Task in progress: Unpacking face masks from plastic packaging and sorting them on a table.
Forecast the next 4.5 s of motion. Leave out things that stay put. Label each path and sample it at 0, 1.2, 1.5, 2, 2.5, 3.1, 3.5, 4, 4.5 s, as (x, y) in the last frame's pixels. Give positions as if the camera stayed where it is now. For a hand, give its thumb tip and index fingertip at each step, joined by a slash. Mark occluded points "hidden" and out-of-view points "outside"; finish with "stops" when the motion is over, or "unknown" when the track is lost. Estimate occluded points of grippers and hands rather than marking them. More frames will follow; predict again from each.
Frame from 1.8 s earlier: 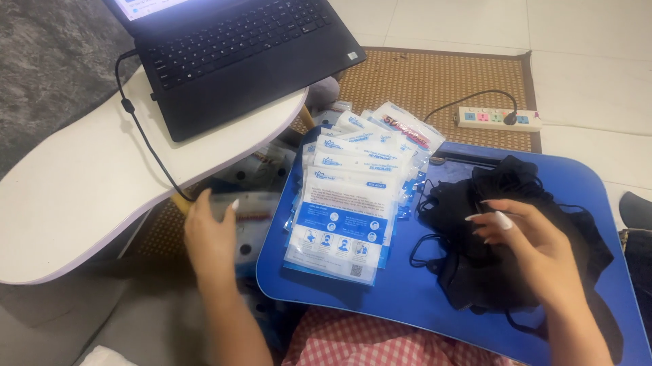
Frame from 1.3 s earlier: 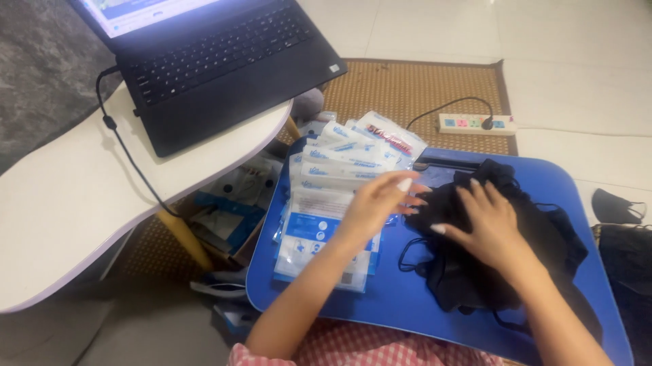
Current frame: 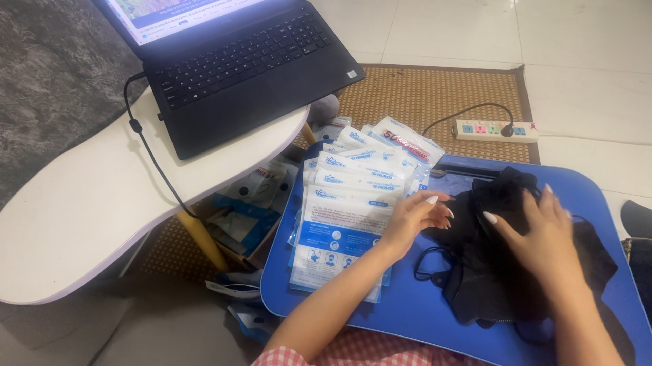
stack of black face masks: (520, 229) (528, 241) (532, 241) (588, 228) (463, 218) (432, 201) (447, 210) (451, 213) (455, 215)
black face mask: hidden hidden hidden hidden hidden (526, 240) (522, 242) (535, 247) (583, 222)
left hand: (435, 200)/(449, 200) (439, 203)/(452, 204) (440, 206)/(454, 207) (452, 208)/(466, 211) (445, 207)/(436, 231) (404, 187)/(419, 184) (420, 192)/(431, 189) (427, 197)/(431, 194) (436, 201)/(446, 200)
right hand: (491, 219)/(524, 193) (518, 264)/(547, 233) (528, 266)/(547, 234) (610, 235)/(610, 220) (456, 247)/(477, 203) (508, 241)/(516, 220) (498, 255)/(533, 221) (548, 254)/(547, 228) (596, 231)/(580, 198)

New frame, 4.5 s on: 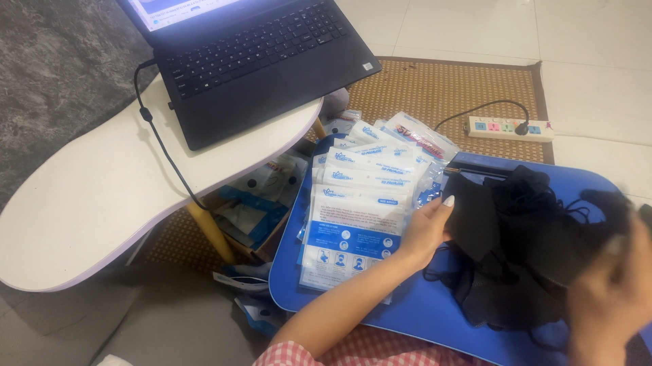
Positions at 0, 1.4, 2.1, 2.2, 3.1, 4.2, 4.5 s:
stack of black face masks: (472, 216) (467, 208) (460, 213) (458, 213) (448, 202) (455, 206) (460, 210)
black face mask: hidden (554, 252) (554, 252) (554, 252) (554, 252) (574, 253) (622, 233)
left hand: (451, 201)/(461, 200) (461, 210)/(461, 182) (450, 207)/(455, 190) (451, 205)/(452, 193) (427, 189)/(435, 193) (437, 195)/(443, 199) (444, 197)/(449, 206)
right hand: (626, 238)/(609, 203) (469, 248)/(461, 218) (465, 255)/(454, 230) (460, 259)/(452, 232) (484, 253)/(517, 219) (594, 248)/(590, 237) (637, 286)/outside

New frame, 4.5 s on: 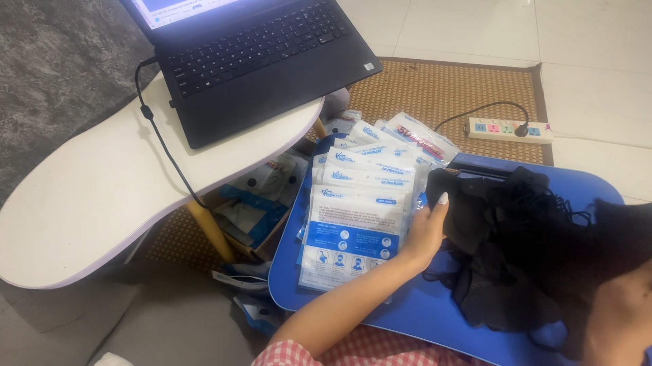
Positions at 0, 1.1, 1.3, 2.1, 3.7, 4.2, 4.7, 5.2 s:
stack of black face masks: (461, 210) (465, 208) (464, 208) (452, 202) (468, 213) (461, 208) (475, 211) (472, 235)
black face mask: hidden (550, 252) (550, 252) (550, 252) (631, 226) hidden hidden hidden
left hand: (445, 198)/(450, 206) (454, 203)/(475, 215) (464, 209)/(485, 218) (439, 199)/(438, 224) (453, 204)/(444, 233) (457, 205)/(471, 230) (451, 196)/(463, 206) (457, 210)/(472, 207)
right hand: (635, 287)/outside (476, 247)/(466, 212) (457, 250)/(463, 207) (527, 249)/(556, 221) outside/(636, 266) (460, 239)/(458, 208) (476, 236)/(470, 249) (458, 246)/(444, 248)

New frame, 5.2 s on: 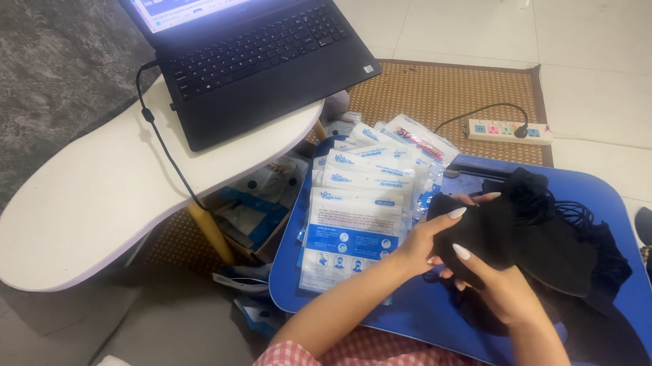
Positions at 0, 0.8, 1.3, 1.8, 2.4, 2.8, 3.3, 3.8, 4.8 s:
stack of black face masks: (473, 236) (465, 207) (467, 211) (473, 215) (463, 209) (461, 208) (454, 202) (456, 203) (462, 208)
black face mask: (556, 257) (539, 248) (559, 253) (626, 225) hidden hidden hidden hidden hidden
left hand: (458, 211)/(473, 208) (448, 197)/(448, 204) (452, 200)/(450, 209) (462, 205)/(457, 226) (457, 202)/(477, 233) (450, 197)/(456, 212) (441, 193)/(448, 220) (442, 195)/(447, 224) (463, 208)/(477, 223)
right hand: (459, 247)/(446, 249) (509, 258)/(546, 227) (562, 253)/(558, 237) (629, 234)/(632, 194) (469, 232)/(468, 200) (469, 250)/(475, 213) (498, 250)/(534, 218) (514, 254)/(546, 232) (472, 234)/(471, 210)

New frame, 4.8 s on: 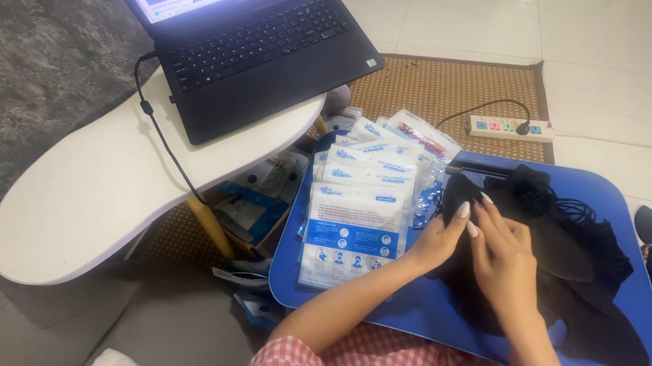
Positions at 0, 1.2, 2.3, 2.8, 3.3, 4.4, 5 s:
left hand: (466, 206)/(480, 221) (455, 199)/(446, 228) (468, 207)/(465, 229) (460, 203)/(481, 205) (454, 197)/(449, 228) (465, 204)/(470, 223) (469, 209)/(476, 206)
right hand: (474, 232)/(474, 208) (516, 254)/(550, 229) (619, 252)/(635, 229) (466, 231)/(467, 204) (535, 246)/(557, 218) (574, 221)/(579, 199) (499, 225)/(486, 206)

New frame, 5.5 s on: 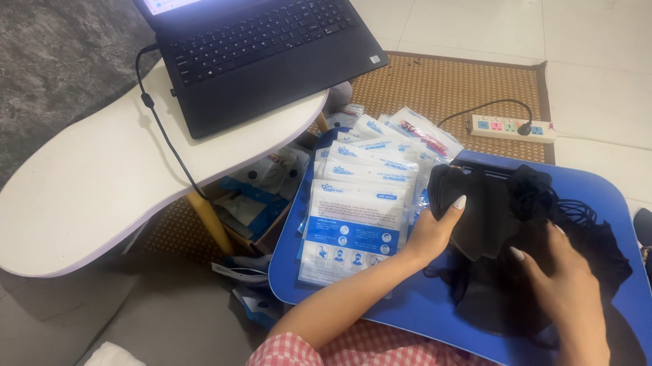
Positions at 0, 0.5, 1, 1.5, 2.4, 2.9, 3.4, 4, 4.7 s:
stack of black face masks: (473, 210) (474, 212) (480, 221) (486, 223) (489, 225) (491, 239) (480, 212) (464, 205) (467, 205)
left hand: (463, 201)/(446, 233) (463, 201)/(440, 233) (478, 213)/(476, 232) (476, 212)/(484, 218) (476, 211)/(468, 242) (492, 238)/(500, 232) (467, 215)/(468, 224) (452, 203)/(450, 222) (454, 205)/(453, 219)
right hand: (517, 255)/(541, 222) (554, 244)/(549, 241) (551, 226)/(585, 213) (520, 219)/(519, 238) (521, 234)/(532, 244) (498, 206)/(522, 236) (526, 209)/(536, 188) (506, 249)/(514, 225) (508, 227)/(515, 191)

